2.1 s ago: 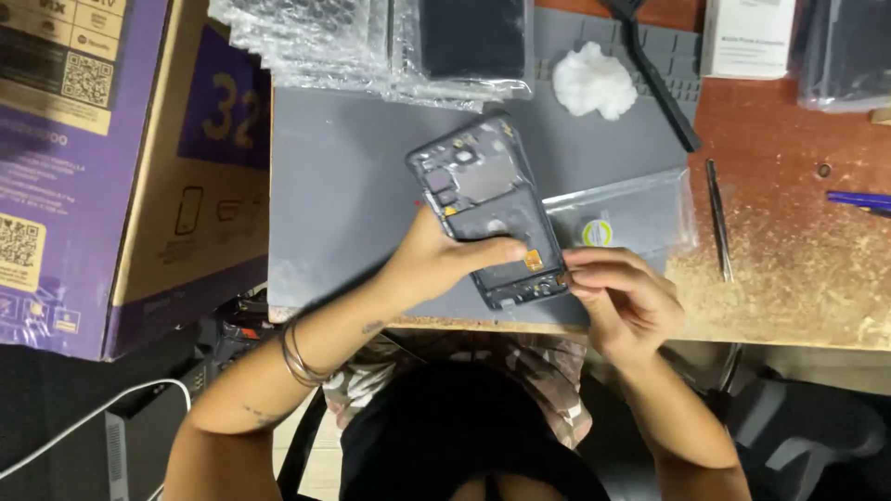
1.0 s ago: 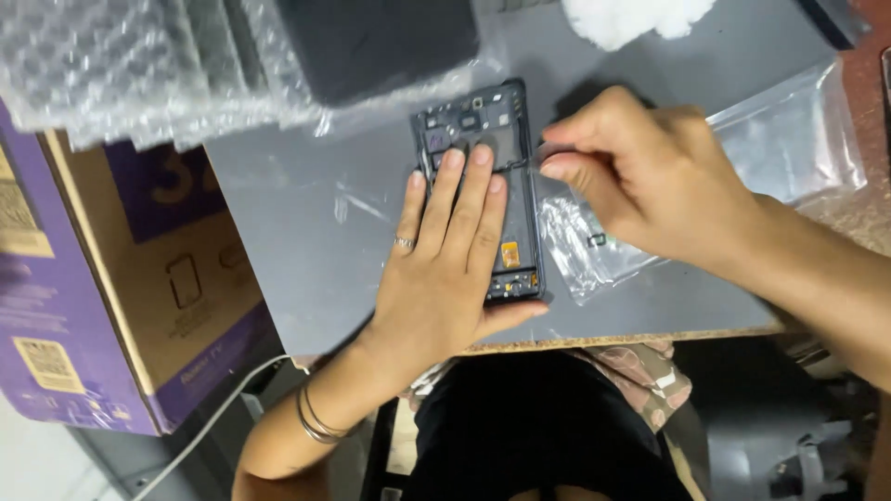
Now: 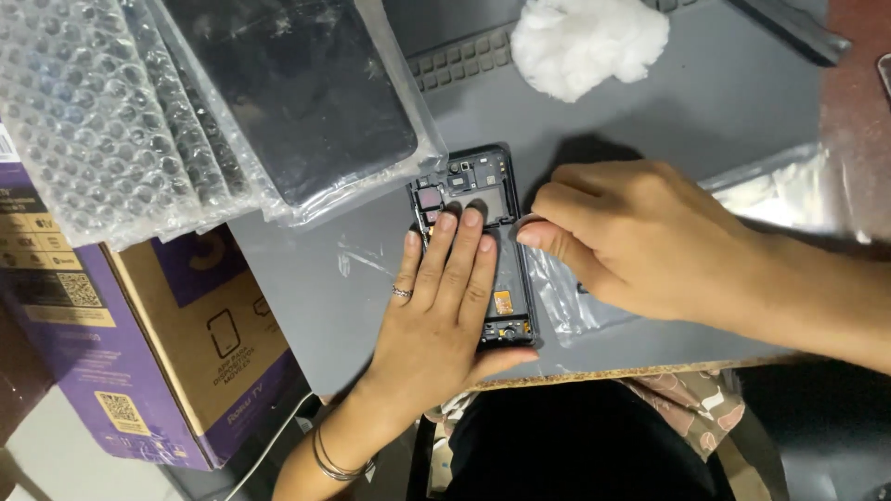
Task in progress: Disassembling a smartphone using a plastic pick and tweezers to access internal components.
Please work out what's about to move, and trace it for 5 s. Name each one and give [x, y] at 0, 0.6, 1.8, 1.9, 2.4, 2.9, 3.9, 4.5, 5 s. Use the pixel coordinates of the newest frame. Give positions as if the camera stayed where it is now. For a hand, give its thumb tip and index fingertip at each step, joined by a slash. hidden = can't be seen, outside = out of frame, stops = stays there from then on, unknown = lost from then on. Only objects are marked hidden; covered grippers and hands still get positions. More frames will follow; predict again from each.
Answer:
opened smartphone frame: [476, 248] [453, 270] [449, 272] [449, 271] [448, 270] [449, 270] [448, 271] [447, 267] [458, 247]
small thin pry pick: [521, 224] [486, 236] [480, 252] [478, 240] [477, 257] [489, 252] [496, 265] [493, 257] [496, 256]
left hand: [548, 356]/[491, 240] [524, 378]/[466, 268] [525, 378]/[465, 269] [524, 376]/[466, 268] [523, 375]/[465, 268] [522, 380]/[467, 268] [523, 378]/[469, 269] [518, 375]/[468, 268] [484, 364]/[473, 255]
right hand: [531, 228]/[560, 227] [525, 233]/[511, 219] [510, 232]/[516, 249] [495, 237]/[502, 233] [511, 246]/[509, 259] [496, 261]/[524, 244] [499, 251]/[539, 257] [520, 229]/[528, 245] [496, 234]/[545, 253]

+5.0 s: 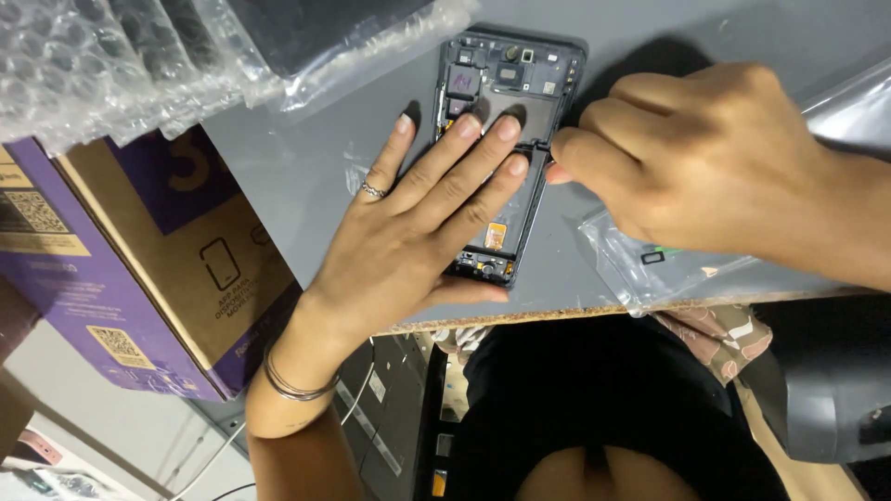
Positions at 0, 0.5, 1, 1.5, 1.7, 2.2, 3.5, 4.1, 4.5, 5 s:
small thin pry pick: [548, 163] [553, 146] [552, 152] [535, 191] [538, 189] [549, 152] [535, 186] [532, 176] [527, 220] [524, 201]
clear plastic bag with round sticker: [794, 160] [794, 160] [794, 160] [799, 145] [800, 149] [815, 141] [806, 145] [809, 145] [802, 150] [808, 143]
left hand: [523, 293]/[521, 161] [522, 295]/[521, 166] [523, 297]/[523, 164] [526, 295]/[520, 161] [527, 299]/[518, 162] [530, 296]/[520, 159] [531, 294]/[519, 156] [534, 298]/[513, 155] [539, 296]/[514, 147] [540, 293]/[512, 145]
right hand: [551, 134]/[612, 157] [586, 110]/[583, 150] [582, 114]/[578, 149] [537, 158]/[587, 178] [529, 175]/[594, 181] [548, 123]/[596, 154] [549, 161]/[563, 192] [529, 157]/[591, 179] [520, 202]/[579, 211] [526, 181]/[568, 198]

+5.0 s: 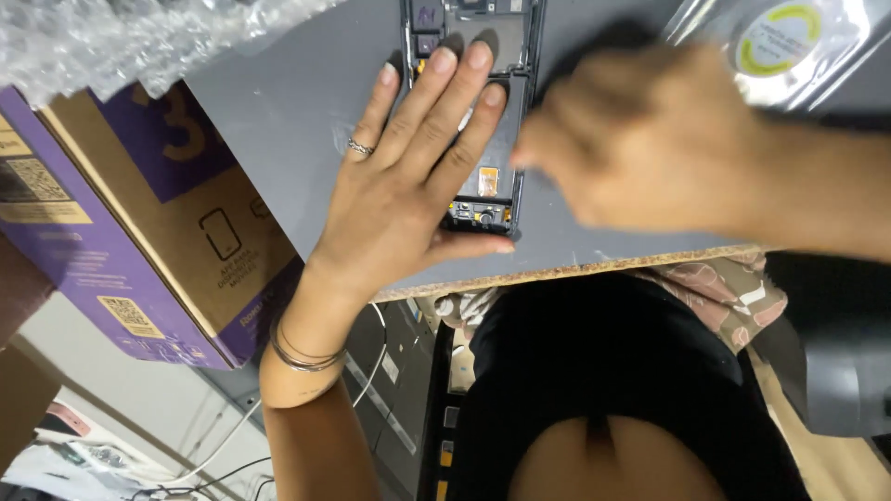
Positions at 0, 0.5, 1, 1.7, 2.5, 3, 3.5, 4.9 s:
opened smartphone frame: [471, 100] [472, 100] [469, 96] [470, 110] [465, 96] [474, 119] [474, 119] [467, 144]
small thin pry pick: [514, 153] [518, 133] [520, 168] [523, 159] [515, 186] [542, 180] [570, 116] [550, 99]
left hand: [533, 248]/[498, 94] [536, 251]/[498, 98] [537, 250]/[497, 92] [538, 254]/[497, 97] [537, 248]/[494, 85] [538, 269]/[494, 126] [473, 275]/[467, 268] [541, 276]/[483, 115]
right hand: [515, 132]/[558, 148] [513, 114]/[584, 130] [511, 158]/[567, 163] [515, 139]/[583, 152] [510, 168]/[561, 167] [557, 148]/[550, 148] [579, 114]/[587, 104] [630, 35]/[560, 71]

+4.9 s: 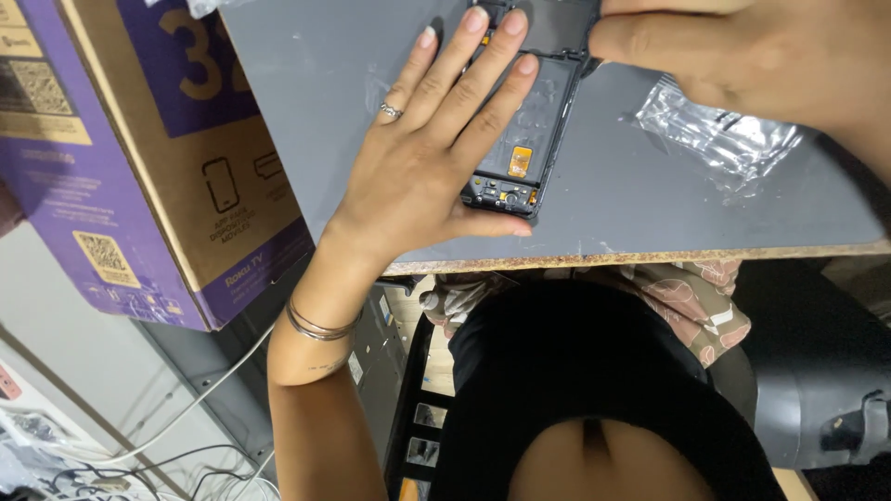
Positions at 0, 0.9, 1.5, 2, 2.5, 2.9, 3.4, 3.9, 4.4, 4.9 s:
small thin pry pick: [590, 64] hidden hidden [576, 89] [573, 100] [571, 110] [568, 120] [576, 115] [563, 137] [552, 156]

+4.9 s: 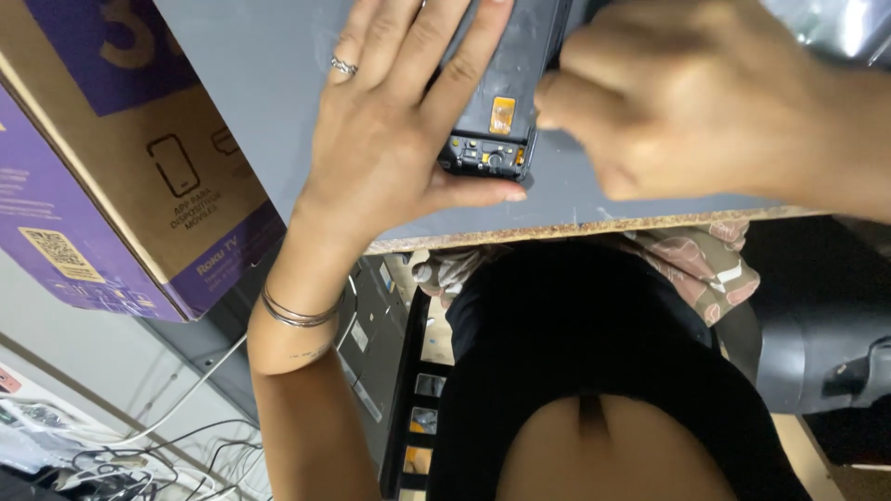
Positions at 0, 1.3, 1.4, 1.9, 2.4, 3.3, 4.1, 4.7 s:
opened smartphone frame: [501, 36] [495, 25] [495, 26] [490, 37] [490, 37] [477, 71] stops
small thin pry pick: [533, 120] [522, 142] [522, 143] [524, 148] [539, 96] [517, 161] [525, 143] [519, 149]
left hand: [541, 202]/[499, 5] [537, 199]/outside [542, 200]/outside [539, 202]/[511, 120] [448, 313]/[443, 307] [509, 208]/[498, 99] stops
right hand: [598, 66]/[599, 98] [578, 88]/[579, 123] [585, 70]/[581, 101] [547, 152]/[550, 117] [555, 95]/[586, 84] [533, 132]/[571, 158] [532, 123]/[573, 148] [532, 135]/[548, 153]

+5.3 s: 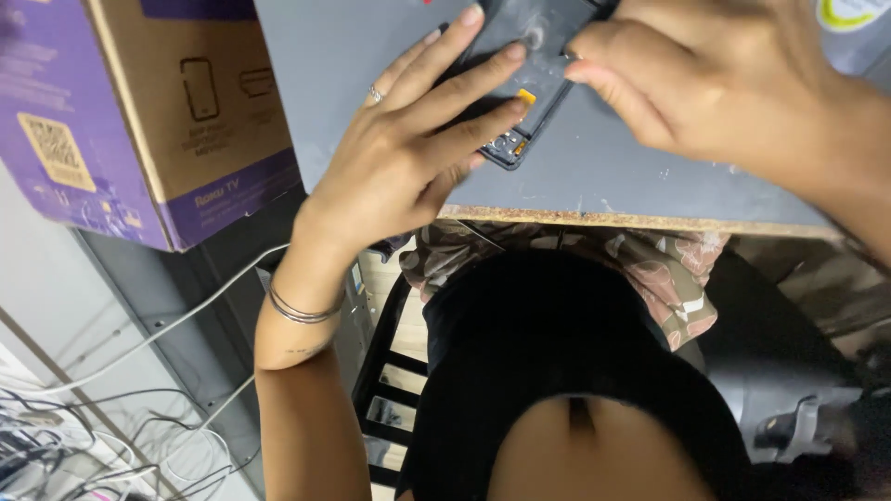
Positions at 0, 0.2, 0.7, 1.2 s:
opened smartphone frame: [543, 28] [549, 44] [574, 54] [572, 54]
small thin pry pick: [568, 58] [572, 68] stops
left hand: [501, 152]/[518, 107] [524, 192]/[492, 163] [464, 167]/[485, 170] [473, 158]/[493, 161]
right hand: [574, 58]/[598, 47] [566, 72]/[609, 71] [570, 83]/[626, 105] [569, 78]/[619, 99]

